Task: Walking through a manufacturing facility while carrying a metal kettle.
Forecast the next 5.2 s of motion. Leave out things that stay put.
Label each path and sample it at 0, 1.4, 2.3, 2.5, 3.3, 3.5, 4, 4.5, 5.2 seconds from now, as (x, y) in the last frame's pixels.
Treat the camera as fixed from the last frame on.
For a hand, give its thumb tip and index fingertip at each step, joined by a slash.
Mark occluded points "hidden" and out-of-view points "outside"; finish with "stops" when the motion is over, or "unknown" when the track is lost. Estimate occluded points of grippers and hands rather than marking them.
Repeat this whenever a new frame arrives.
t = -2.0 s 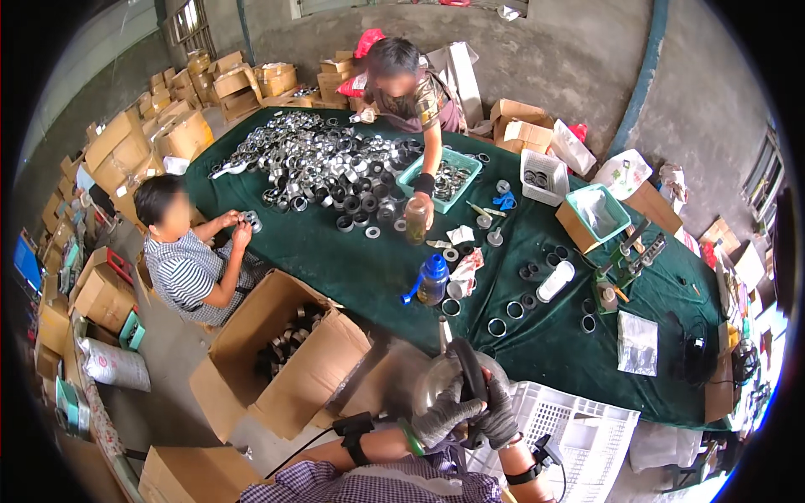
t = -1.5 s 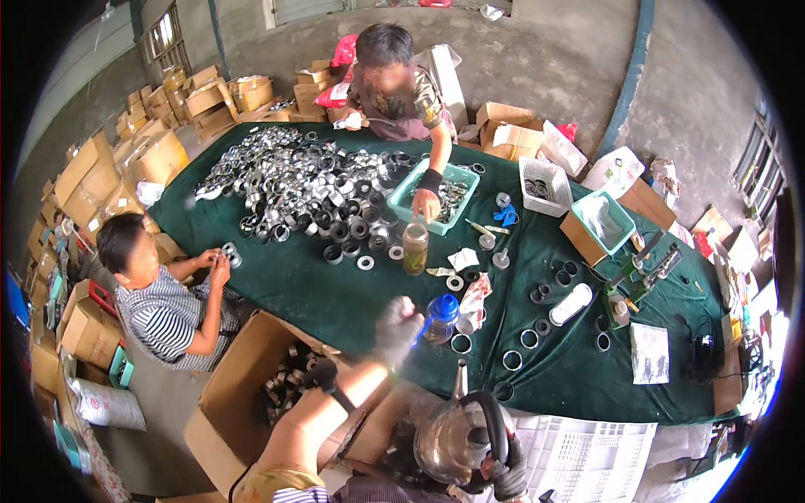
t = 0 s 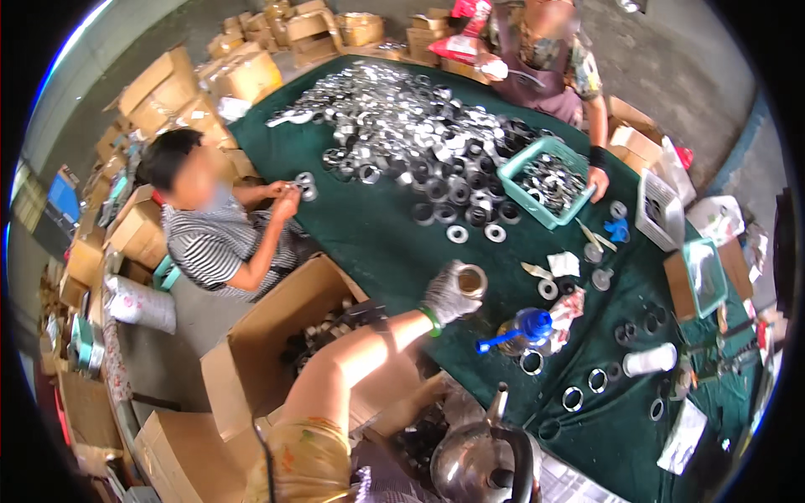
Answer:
steel kettle with black handle: (483, 465) (449, 420) (452, 425) (449, 426) (457, 428) (453, 429) (450, 423) (440, 417) (420, 461)
left hand: (478, 301)/(467, 270) (475, 490)/(500, 430) (466, 431)/(487, 393) (453, 433)/(479, 402) (477, 428)/(492, 387) (467, 430)/(486, 394) (455, 421)/(470, 403) (452, 453)/(451, 411) outside/(433, 495)
right hand: outside/(521, 483) (509, 435)/(532, 388) (521, 347)/(528, 316) (520, 342)/(528, 309) (518, 338)/(532, 303) (515, 335)/(525, 301) (512, 340)/(522, 312) (521, 373)/(531, 340) (503, 439)/(519, 400)

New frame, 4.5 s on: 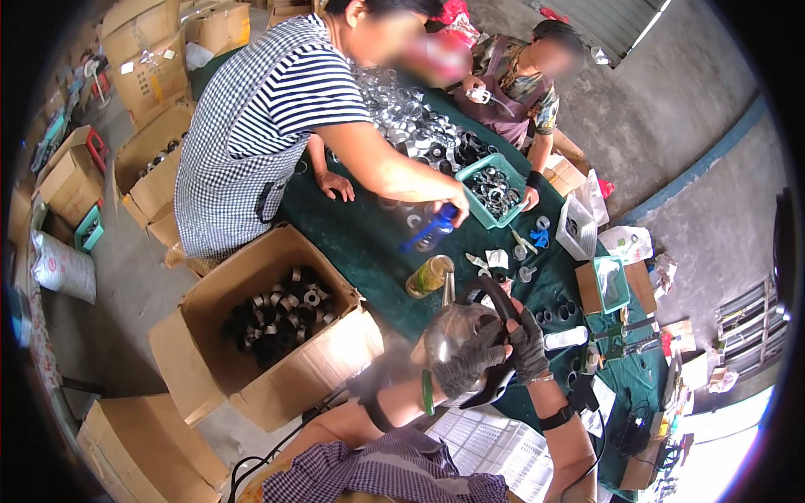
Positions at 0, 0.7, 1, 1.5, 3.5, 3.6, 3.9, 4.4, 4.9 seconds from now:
steel kettle with black handle: (469, 350) (462, 384) (455, 397) (441, 411) (410, 428) (413, 424) (411, 399) (410, 337) (396, 300)
left hand: (512, 354)/(512, 325) (513, 399)/(515, 378) (496, 400)/(499, 378) (477, 415)/(482, 397) (445, 448)/(444, 403) (449, 451)/(453, 407) (450, 412)/(466, 396) (442, 370)/(452, 339) (427, 283)/(435, 272)
right hand: (508, 320)/(510, 300) (506, 363)/(507, 339) (499, 374)/(500, 350) (485, 386)/(488, 358) (455, 419)/(461, 388) (460, 414)/(467, 385) (467, 389)/(478, 361) (466, 330)/(477, 308) (456, 282)/(463, 266)

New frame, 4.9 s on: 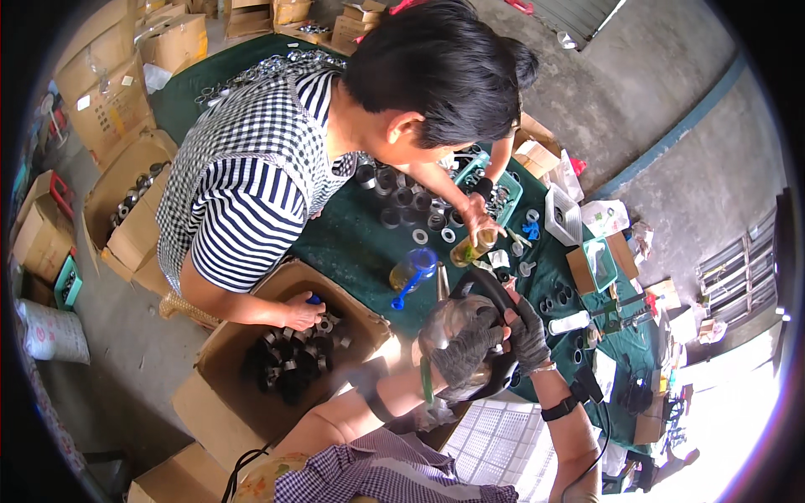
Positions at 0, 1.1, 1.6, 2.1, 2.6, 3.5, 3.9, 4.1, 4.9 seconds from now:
steel kettle with black handle: (465, 342) (470, 336) (474, 343) (475, 345) (473, 343) (471, 380) (442, 502) outside hidden
left hand: (509, 332)/(509, 320) (494, 300)/(496, 293) (497, 304)/(501, 301) (499, 302)/(504, 304) (495, 303)/(498, 304) (516, 398)/(522, 366) outside/(495, 502) outside unknown
right hand: (508, 313)/(507, 295) (497, 276)/(496, 263) (503, 279)/(500, 264) (503, 279)/(501, 266) (500, 280)/(499, 268) (518, 360)/(520, 340) (489, 464)/(486, 436) outside/(410, 496) unknown

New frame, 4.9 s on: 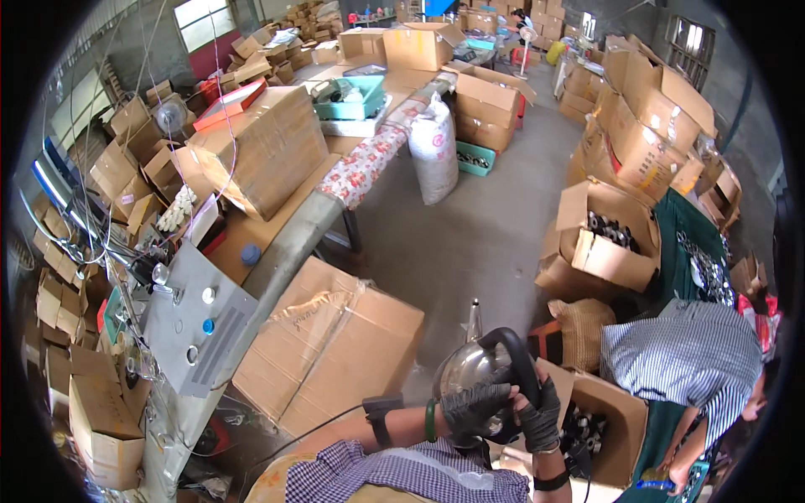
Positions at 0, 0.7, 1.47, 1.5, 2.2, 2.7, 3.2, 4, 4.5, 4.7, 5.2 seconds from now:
steel kettle with black handle: (481, 384) (518, 222) (533, 106) (534, 105) (548, 69) (555, 64) (547, 56) (539, 42) (538, 37) (540, 37) (545, 35)
left hand: (511, 390)/(533, 374) (534, 210)/(541, 212) (534, 103)/(539, 108) (533, 101)/(538, 106) (552, 66)/(554, 70) (556, 61)/(559, 66) (551, 55)/(552, 57) (538, 40)/(537, 41) (538, 35)/(539, 38) (541, 34)/(542, 37) (547, 33)/(548, 35)
right hand: (517, 395)/(535, 365) (526, 232)/(532, 209) (535, 111)/(537, 107) (536, 109)/(537, 104) (549, 71)/(552, 70) (557, 66)/(557, 65) (557, 57)/(557, 57) (549, 51)/(549, 52) (541, 39)/(541, 39) stops

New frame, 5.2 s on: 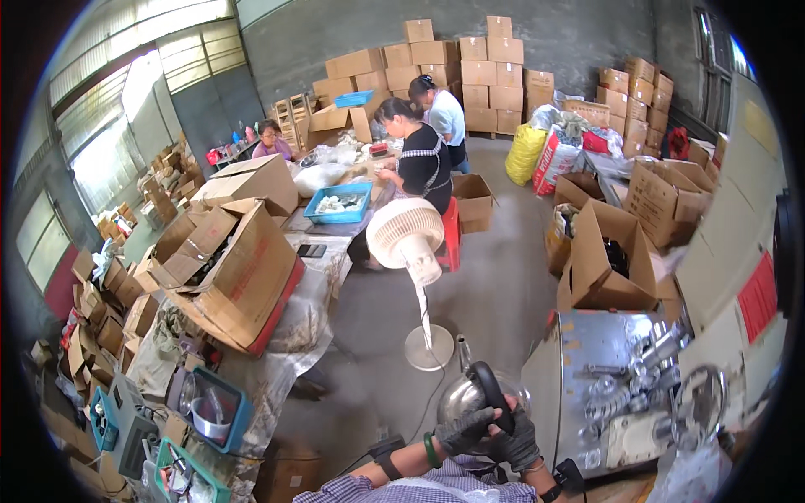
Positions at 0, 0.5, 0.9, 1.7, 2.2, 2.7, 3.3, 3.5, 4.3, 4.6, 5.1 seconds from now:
steel kettle with black handle: (483, 406) (506, 265) (520, 208) (509, 150) (510, 130) (500, 110) (498, 105) (500, 108) (487, 102) (474, 96) (457, 92)
left hand: (499, 412)/(510, 401) (533, 256)/(540, 257) (538, 201)/(542, 204) (518, 146)/(516, 147) (519, 126)/(517, 127) (508, 105)/(508, 106) (505, 102)/(504, 103) (506, 108)/(504, 109) (491, 95)/(491, 97) (479, 90)/(477, 91) (460, 86)/(458, 87)
right hand: (488, 428)/(503, 397) (528, 277)/(539, 268) (533, 215)/(538, 208) (522, 155)/(524, 149) (519, 135)/(515, 128) (508, 108)/(503, 108) (501, 103)/(497, 101) (502, 103)/(497, 103) (491, 103)/(488, 103) (478, 97)/(476, 95) (459, 92)/(457, 92)

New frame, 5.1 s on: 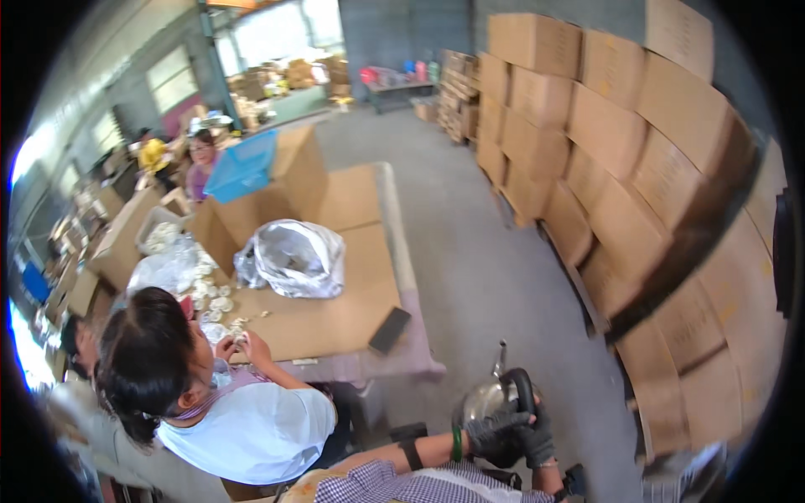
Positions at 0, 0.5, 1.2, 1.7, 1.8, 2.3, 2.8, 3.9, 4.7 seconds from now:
steel kettle with black handle: (497, 412) (536, 265) (490, 178) (456, 140) (449, 134) (427, 110) (408, 92) (384, 92) (379, 102)
left hand: (531, 421)/(539, 403) (558, 241)/(561, 251) (495, 165)/(496, 165) (461, 135)/(459, 137) (451, 125)/(451, 128) (426, 104)/(429, 107) (404, 88)/(408, 94) (383, 91)/(384, 93) (377, 96)/(377, 100)
right hand: (517, 416)/(524, 397) (542, 272)/(542, 255) (496, 182)/(489, 174) (458, 140)/(454, 138) (452, 136)/(448, 135) (430, 114)/(426, 113) (421, 54)/(417, 52) (390, 91)/(387, 94) (385, 103)/(381, 106)

